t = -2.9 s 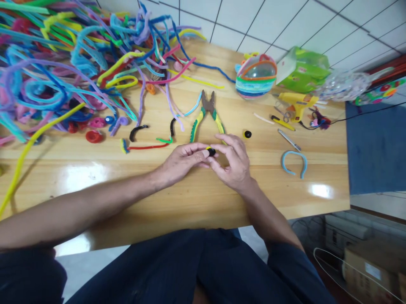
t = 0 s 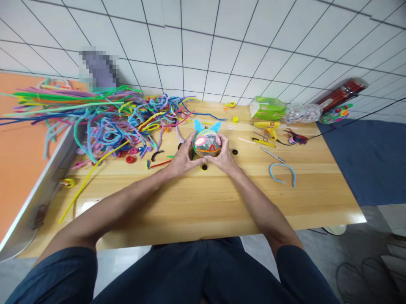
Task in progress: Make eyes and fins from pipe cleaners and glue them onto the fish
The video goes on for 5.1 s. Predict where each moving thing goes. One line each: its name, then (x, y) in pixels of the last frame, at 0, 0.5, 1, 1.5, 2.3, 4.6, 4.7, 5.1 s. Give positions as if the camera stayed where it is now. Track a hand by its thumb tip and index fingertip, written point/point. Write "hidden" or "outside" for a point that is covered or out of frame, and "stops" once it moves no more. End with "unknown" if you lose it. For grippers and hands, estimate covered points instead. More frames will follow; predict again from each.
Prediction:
yellow hot glue gun: (269, 127) (269, 127) (268, 125) (264, 124) (250, 144) (244, 148) stops
right hand: (201, 159)/(216, 133) (243, 141)/(245, 138) (254, 125)/(260, 123) (248, 130)/(253, 129) (241, 147)/(245, 145) (241, 154)/(238, 145) stops

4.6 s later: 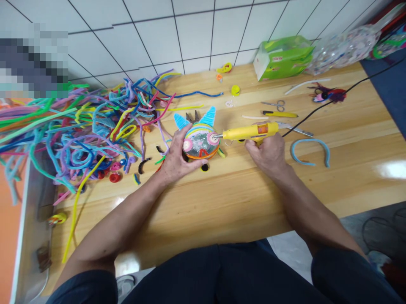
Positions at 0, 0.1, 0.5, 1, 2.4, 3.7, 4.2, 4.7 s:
yellow hot glue gun: (252, 132) (252, 132) (252, 132) (252, 132) (254, 133) (289, 80) (275, 85) (266, 91)
right hand: (248, 139)/(244, 129) (248, 140)/(244, 129) (249, 140)/(243, 128) (249, 139)/(245, 131) (251, 140)/(246, 129) (280, 88)/(282, 87) (271, 99)/(286, 90) (242, 143)/(240, 134)

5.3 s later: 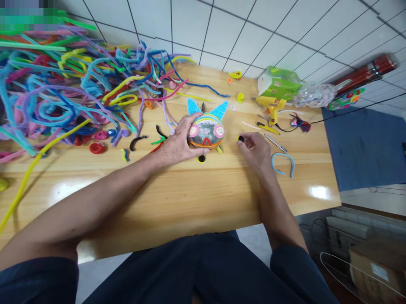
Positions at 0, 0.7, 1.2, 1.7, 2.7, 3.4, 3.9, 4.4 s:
black and yellow pipe cleaner eye: (240, 139) (225, 130) (222, 130) stops
right hand: (239, 142)/(238, 137) (223, 133)/(221, 128) (221, 134)/(218, 128) (220, 134)/(217, 129) (224, 134)/(222, 129) (221, 134)/(220, 130) (220, 134)/(220, 130) (228, 130)/(227, 124)

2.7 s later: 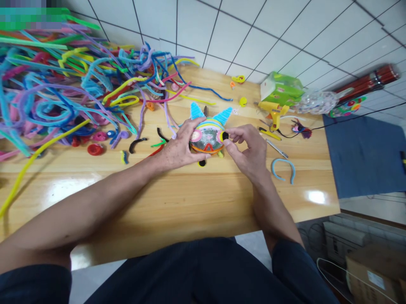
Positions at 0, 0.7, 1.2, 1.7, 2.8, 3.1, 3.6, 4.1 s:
right hand: (226, 139)/(225, 134) (223, 139)/(223, 136) (223, 140)/(222, 136) (231, 136)/(230, 129) (221, 141)/(221, 136) (218, 145)/(225, 129) (229, 143)/(234, 128) (265, 118)/(273, 114)

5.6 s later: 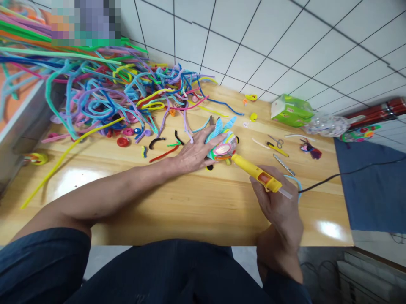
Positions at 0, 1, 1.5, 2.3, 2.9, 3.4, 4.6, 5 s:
yellow hot glue gun: (257, 173) (254, 170) (254, 170) (256, 167) (256, 163) (263, 158) (288, 125) (286, 126)
right hand: (252, 177)/(252, 169) (250, 174)/(248, 165) (250, 173)/(248, 166) (251, 172)/(249, 166) (250, 169)/(250, 162) (253, 164)/(254, 161) (284, 137)/(291, 135) (209, 176)/(212, 169)

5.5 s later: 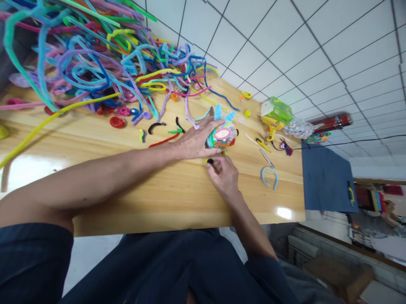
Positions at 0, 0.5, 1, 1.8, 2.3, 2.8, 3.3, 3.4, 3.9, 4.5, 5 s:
black and yellow pipe cleaner eye: (210, 162) (230, 140) (227, 140) (221, 138) (213, 133) (216, 134) stops
left hand: (219, 152)/(226, 122) (218, 153)/(228, 128) (217, 153)/(227, 128) (217, 153)/(227, 126) (214, 153)/(220, 120) (217, 143)/(219, 128) (217, 142)/(219, 129) (216, 141)/(218, 130) (217, 140)/(218, 132) stops
right hand: (211, 163)/(212, 161) (228, 141)/(229, 137) (227, 142)/(227, 138) (239, 146)/(248, 135) (225, 148)/(234, 130) (222, 149)/(229, 133) (219, 150)/(229, 133) (219, 150)/(229, 134) (219, 150)/(230, 134) (235, 143)/(234, 140) (234, 144)/(234, 140)

